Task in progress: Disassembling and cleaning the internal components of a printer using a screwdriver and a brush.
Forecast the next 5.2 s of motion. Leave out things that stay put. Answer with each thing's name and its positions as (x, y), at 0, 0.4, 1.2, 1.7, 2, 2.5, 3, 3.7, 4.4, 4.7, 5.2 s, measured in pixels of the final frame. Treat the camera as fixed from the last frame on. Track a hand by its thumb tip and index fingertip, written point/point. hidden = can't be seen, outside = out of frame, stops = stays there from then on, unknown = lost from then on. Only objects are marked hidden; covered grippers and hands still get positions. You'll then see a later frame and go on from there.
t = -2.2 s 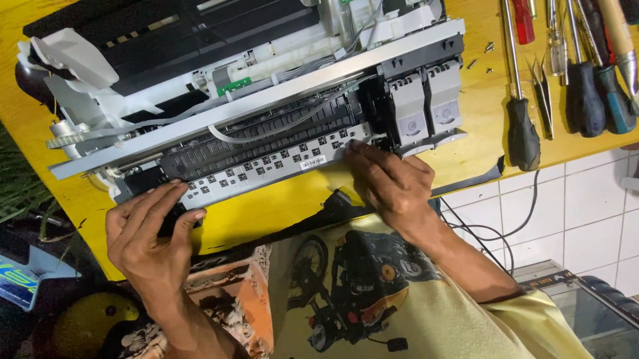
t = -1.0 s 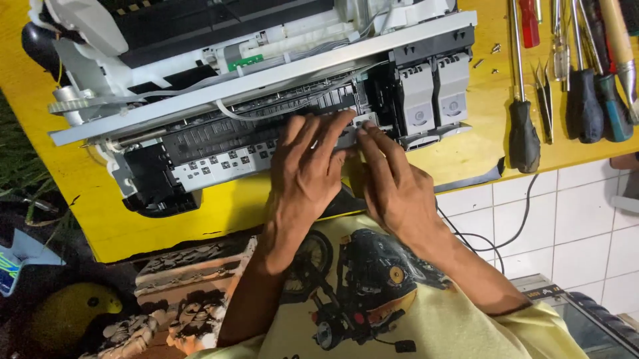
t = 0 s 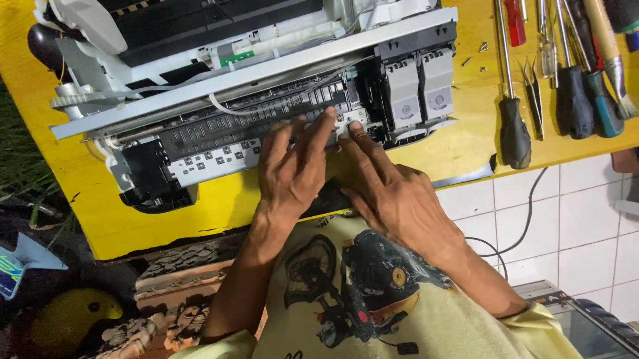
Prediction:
grey cartridge cover flap: (403, 95) (403, 95) (403, 95) (403, 95) (403, 95) (410, 89) (407, 89) (425, 103) (427, 93) stops
grey cartridge cover flap: (438, 84) (438, 84) (438, 84) (438, 84) (438, 84) (439, 80) (437, 80) (459, 89) (472, 81) stops
left hand: (320, 132)/(328, 116) (312, 141)/(313, 135) (314, 157)/(303, 131) (417, 162)/(427, 74) (420, 130)/(421, 66) (421, 132)/(411, 115) (414, 132)/(412, 119) (444, 106)/(414, 108) (421, 35)/(416, 25) (404, 169)/(396, 154) (408, 133)/(414, 117)
right hand: (345, 188)/(347, 136) (342, 187)/(343, 147) (356, 195)/(357, 151) (426, 144)/(491, 61) (436, 130)/(454, 38) (441, 122)/(446, 111) (451, 113)/(433, 122) (487, 74)/(455, 82) (474, 36)/(490, 16) (483, 121)/(501, 113) (479, 122)/(455, 114)

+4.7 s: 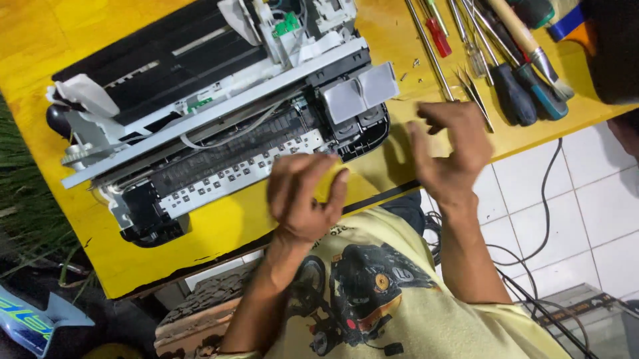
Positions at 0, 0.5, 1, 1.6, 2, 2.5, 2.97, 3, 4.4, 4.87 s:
black ink cartridge: (370, 118) (370, 122) (384, 145) (419, 76) (411, 32) (428, 47) (526, 24) (524, 23) (408, 15) (408, 15)
ink cartridge with white label: (345, 130) (346, 133) (353, 139) (352, 141) (400, 154) (405, 134) (475, 75) (471, 68) (383, 27) (383, 27)
left hand: (346, 170)/(336, 158) (350, 140)/(348, 125) (353, 155)/(350, 142) (356, 166)/(361, 161) (368, 172)/(369, 161) (378, 158)/(377, 150) (466, 101)/(464, 94) (466, 96)/(464, 85) (381, 199)/(379, 189) (351, 183)/(352, 174)
right hand: (406, 118)/(417, 109) (395, 118)/(381, 117) (415, 152)/(404, 160) (434, 86)/(435, 86) (434, 37)/(439, 34) (449, 57)/(449, 52) (539, 42)/(546, 39) (542, 40)/(550, 36) (520, 72)/(526, 63) (516, 113)/(518, 105)

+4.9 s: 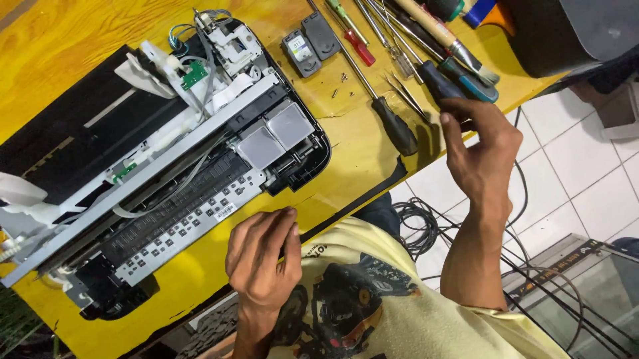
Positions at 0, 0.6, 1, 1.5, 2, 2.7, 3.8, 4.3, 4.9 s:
long wooden-handled paintbrush: (429, 24) (429, 24) (429, 24) (429, 24) (429, 24) (399, 5) (447, 198) (452, 171) (441, 154)
left hand: (291, 220)/(290, 212) (293, 154)/(242, 104) (289, 146)/(246, 110) (272, 163)/(228, 115) (290, 218)/(286, 203) (318, 177)/(317, 157) (342, 192)/(331, 155) (339, 216)/(340, 204) (286, 133)/(270, 105)
right hand: (441, 114)/(442, 105) (285, 159)/(282, 90) (277, 151)/(265, 105) (284, 149)/(284, 91) (351, 186)/(346, 173) (438, 33)/(444, 11) (327, 156)/(331, 146) (317, 151)/(326, 149) (333, 147)/(343, 131)

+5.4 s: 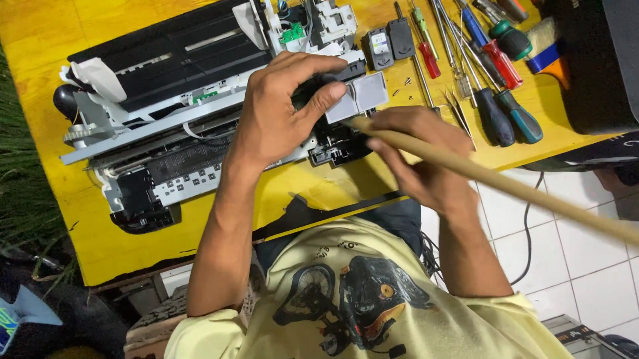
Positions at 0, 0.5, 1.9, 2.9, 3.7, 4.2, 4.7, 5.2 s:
long wooden-handled paintbrush: (494, 181) (479, 147) (375, 250) (350, 235) (395, 224) (404, 218) (407, 216) (402, 244)
left hand: (345, 88)/(343, 66) (342, 99)/(345, 75) (206, 142)/(227, 114) (243, 190)/(259, 185) (238, 174)/(259, 176) (242, 174)/(261, 177) stops
right hand: (366, 141)/(371, 128) (364, 137)/(377, 126) (300, 219)/(307, 209) (309, 169)/(310, 159) (368, 175)/(373, 170) (375, 179)/(382, 171) (375, 178)/(380, 170) (345, 195)/(346, 202)

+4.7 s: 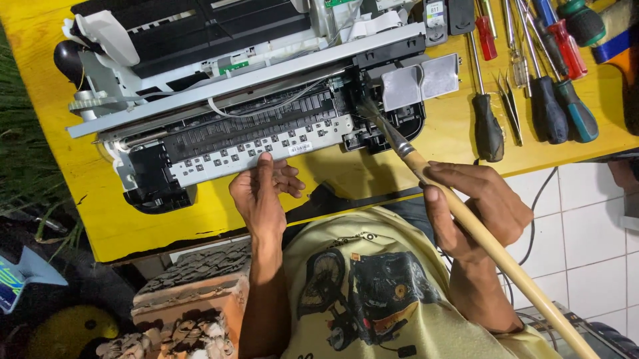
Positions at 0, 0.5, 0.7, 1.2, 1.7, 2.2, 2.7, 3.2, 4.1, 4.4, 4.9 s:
long wooden-handled paintbrush: (484, 239) (469, 265) (469, 264) (455, 250) (397, 197) (262, 83) (318, 95) (351, 182) (419, 227) (373, 235) (365, 226)
left hand: (268, 157)/(287, 164) (266, 159)/(289, 165) (267, 160)/(290, 165) (265, 158)/(292, 167) (249, 169)/(279, 166) (260, 177)/(276, 188) (250, 166)/(278, 164) (250, 170)/(274, 172) (241, 174)/(273, 173) (249, 166)/(276, 162) (253, 169)/(270, 167)
right hand: (430, 182)/(433, 172) (389, 195)/(388, 203) (389, 197)/(390, 202) (372, 205)/(377, 199) (286, 175)/(299, 182) (135, 160)/(180, 163) (250, 129)/(278, 136) (274, 162)/(285, 172) (388, 181)/(387, 167) (307, 188)/(306, 168) (319, 165)/(315, 152)

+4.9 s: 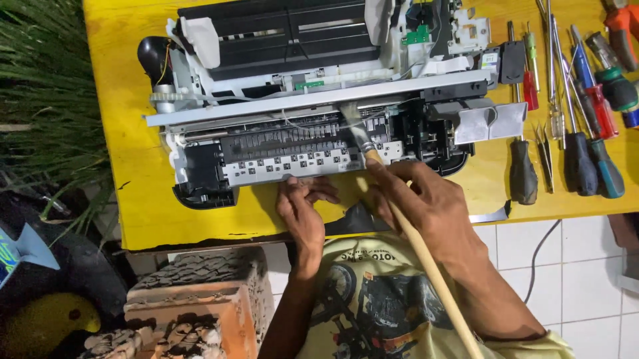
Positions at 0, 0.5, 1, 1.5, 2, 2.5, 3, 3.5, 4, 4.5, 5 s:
long wooden-handled paintbrush: (419, 249) (473, 253) outside outside outside outside outside stops
small metal screw: hidden hidden hidden (493, 128) (493, 128) (493, 128) (493, 128) (493, 128) (493, 128) (493, 131) (456, 201)
left hand: (301, 180)/(316, 181) (299, 179)/(316, 191) (311, 182)/(333, 183) (338, 194)/(352, 203) (339, 191)/(350, 200) (345, 191)/(355, 202) (331, 192)/(344, 194) (412, 210)/(414, 203) (468, 211)/(464, 206) (467, 210)/(463, 205) (442, 197)/(452, 197)
right hand: (378, 186)/(376, 174) (431, 180)/(422, 161) outside outside outside outside (494, 174)/(487, 166) (480, 169)/(473, 162) (514, 125)/(522, 120) (504, 125)/(518, 125) (477, 199)/(482, 199)

